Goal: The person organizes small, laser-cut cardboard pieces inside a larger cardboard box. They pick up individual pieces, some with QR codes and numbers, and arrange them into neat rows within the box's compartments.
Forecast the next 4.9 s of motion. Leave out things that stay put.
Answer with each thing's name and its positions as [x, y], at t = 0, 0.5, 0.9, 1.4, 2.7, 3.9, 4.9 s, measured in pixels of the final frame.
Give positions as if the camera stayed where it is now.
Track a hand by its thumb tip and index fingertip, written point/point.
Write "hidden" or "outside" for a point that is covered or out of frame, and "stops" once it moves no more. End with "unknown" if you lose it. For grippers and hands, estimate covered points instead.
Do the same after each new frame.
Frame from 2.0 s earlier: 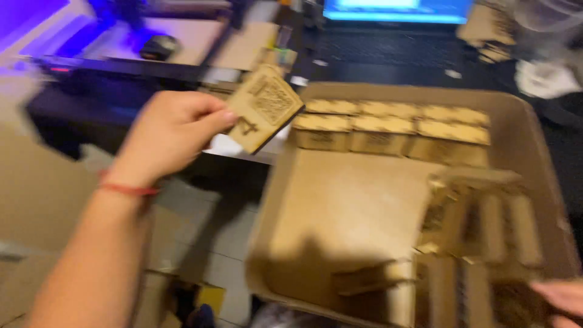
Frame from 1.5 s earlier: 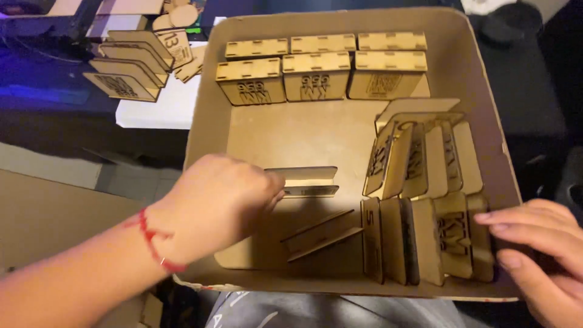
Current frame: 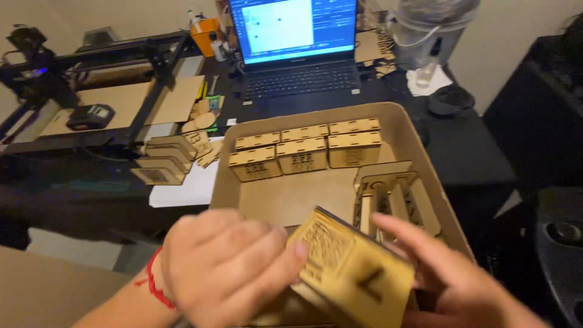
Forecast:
number 7 QR code stand: [351, 269] [337, 236] [308, 195] [306, 202] [260, 292] hidden hidden
number 1 QR code stand: [406, 262] [406, 262] [406, 262] [406, 262] [406, 262] [406, 262] [385, 279]
left hand: [284, 277]/[300, 248] [257, 245]/[275, 234] [249, 226]/[250, 210] [256, 175]/[255, 193] [231, 276]/[215, 295] [365, 283]/[366, 283] [363, 247]/[361, 259]
right hand: [392, 319]/[378, 222] [395, 264]/[372, 205] [350, 209]/[341, 153] [364, 218]/[345, 149] [394, 235]/[377, 195] [449, 224]/[431, 202] [462, 239]/[451, 208]

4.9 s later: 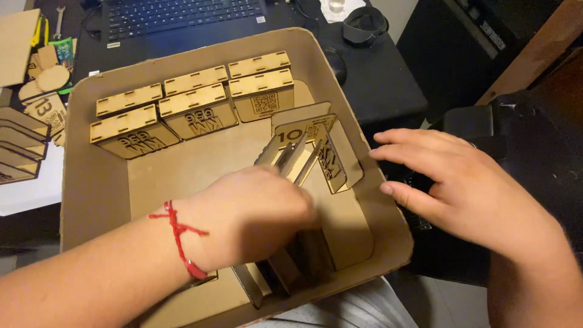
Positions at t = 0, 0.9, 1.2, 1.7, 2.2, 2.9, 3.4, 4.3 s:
number 1 QR code stand: [310, 251] [298, 183] [280, 187] [180, 140] [179, 181] [184, 192] [177, 189] [177, 189]
number 8 QR code stand: [306, 254] [306, 254] [306, 254] [306, 254] [299, 237] [312, 185] [224, 143] [297, 213]
left hand: [282, 220]/[282, 234] [254, 172]/[265, 176] [224, 169]/[244, 158] [129, 160]/[134, 171] [151, 204]/[155, 194] [146, 220]/[159, 197] [137, 204]/[151, 152] [200, 249]/[194, 266]
right hand: [386, 190]/[373, 156] [355, 228]/[349, 128] [319, 251]/[314, 143] [311, 143]/[290, 83] [326, 236]/[301, 238] [335, 171]/[329, 162] [211, 99]/[223, 117] [320, 228]/[305, 220]

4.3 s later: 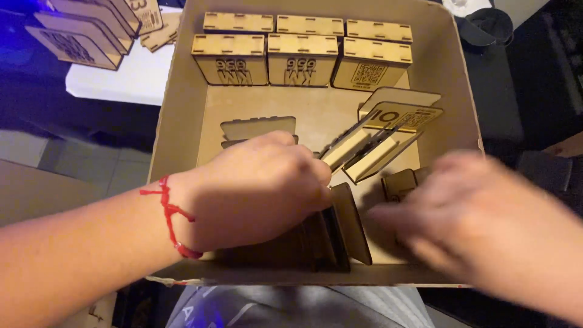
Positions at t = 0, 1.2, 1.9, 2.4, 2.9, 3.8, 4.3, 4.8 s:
number 7 QR code stand: [235, 218] [235, 218] [235, 218] [235, 218] [235, 218] [235, 218] [242, 228] [233, 203]
number 5 QR code stand: [323, 239] [300, 224] [320, 216] [308, 223] stops
left hand: [304, 200]/[296, 214] [274, 197]/[260, 202] [295, 191]/[298, 198] [229, 62]/[256, 62] [267, 181]/[249, 178] [159, 137]/[183, 128] [206, 231]/[203, 220] [208, 200]/[192, 209]
right hand: [416, 222]/[400, 209] [416, 233]/[400, 197] [414, 224]/[392, 188] [450, 155]/[433, 125] [434, 115]/[421, 100] [439, 171]/[423, 142] [449, 246]/[438, 213] [429, 249]/[421, 220]

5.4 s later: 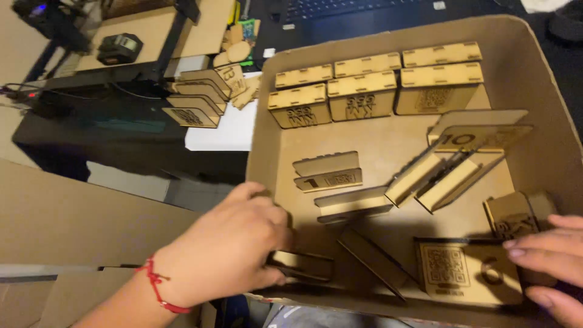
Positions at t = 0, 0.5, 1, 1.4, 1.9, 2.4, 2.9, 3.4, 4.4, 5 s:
number 4 QR code stand: [353, 204] [353, 204] [353, 204] [353, 204] [334, 210] [340, 206] stops
number 7 QR code stand: [301, 266] [313, 266] [297, 269] stops
number 8 QR code stand: [519, 220] [519, 220] [519, 220] [519, 220] [519, 220] [519, 220] [519, 220] [519, 220] [519, 220] [510, 248]
number 9 QR code stand: [468, 272] [468, 272] [468, 272] [468, 272] [468, 272] [468, 272] [468, 272] [479, 271] hidden [421, 273]
number 6 QR code stand: [414, 175] [414, 175] [414, 175] [414, 175] [414, 175] [414, 175] [404, 168] [398, 157] stops
left hand: [282, 274]/[274, 254] [286, 287]/[263, 262] [273, 256]/[251, 253] [312, 190]/[293, 185] [311, 200]/[295, 204] [383, 179]/[356, 179] [387, 158]/[366, 159] [444, 244]/[430, 257] [507, 276]/[501, 232] [500, 227]/[508, 237]

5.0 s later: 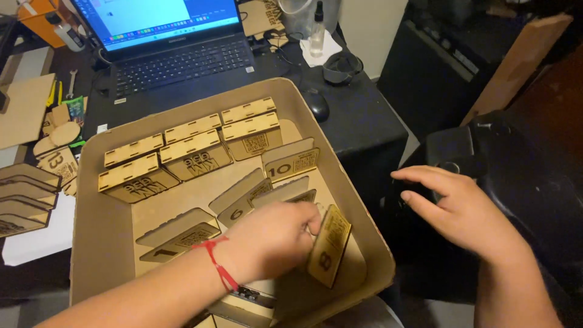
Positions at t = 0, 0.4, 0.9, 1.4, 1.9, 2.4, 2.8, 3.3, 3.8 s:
number 4 QR code stand: [177, 272] [177, 272] [177, 272] [177, 272] [177, 272] [164, 281] [170, 274] [177, 266] [177, 266]
number 9 QR code stand: [251, 296] [251, 296] [251, 296] [251, 296] [251, 296] [251, 296] [251, 296] [252, 273] [275, 269]
left hand: [300, 237]/[310, 241] [301, 235]/[310, 237] [310, 245]/[316, 249] [304, 241]/[323, 242] [160, 170]/[172, 166] [133, 294]/[125, 296] [167, 296]/[151, 304] [232, 265]/[233, 272] [255, 258]/[235, 264]
right hand: [405, 196]/[392, 176] [404, 203]/[390, 181] [395, 210]/[381, 188] [393, 214]/[380, 191] [396, 211]/[384, 189] [323, 209]/[303, 188] [281, 221]/[259, 193] [285, 214]/[261, 184] [279, 247]/[260, 231]

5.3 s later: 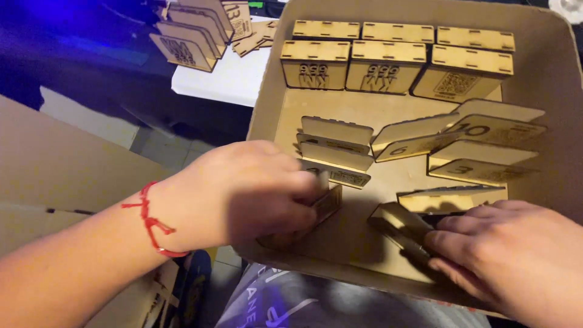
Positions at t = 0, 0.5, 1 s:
number 7 QR code stand: [310, 214] [323, 215] [319, 236]
number 5 QR code stand: [405, 235] [412, 234] [421, 248]
left hand: [304, 221]/[292, 225] [310, 215]/[312, 220] [315, 170]/[315, 169]
right hand: [430, 266]/[431, 251] [435, 267]/[456, 270] [455, 278]/[463, 270]

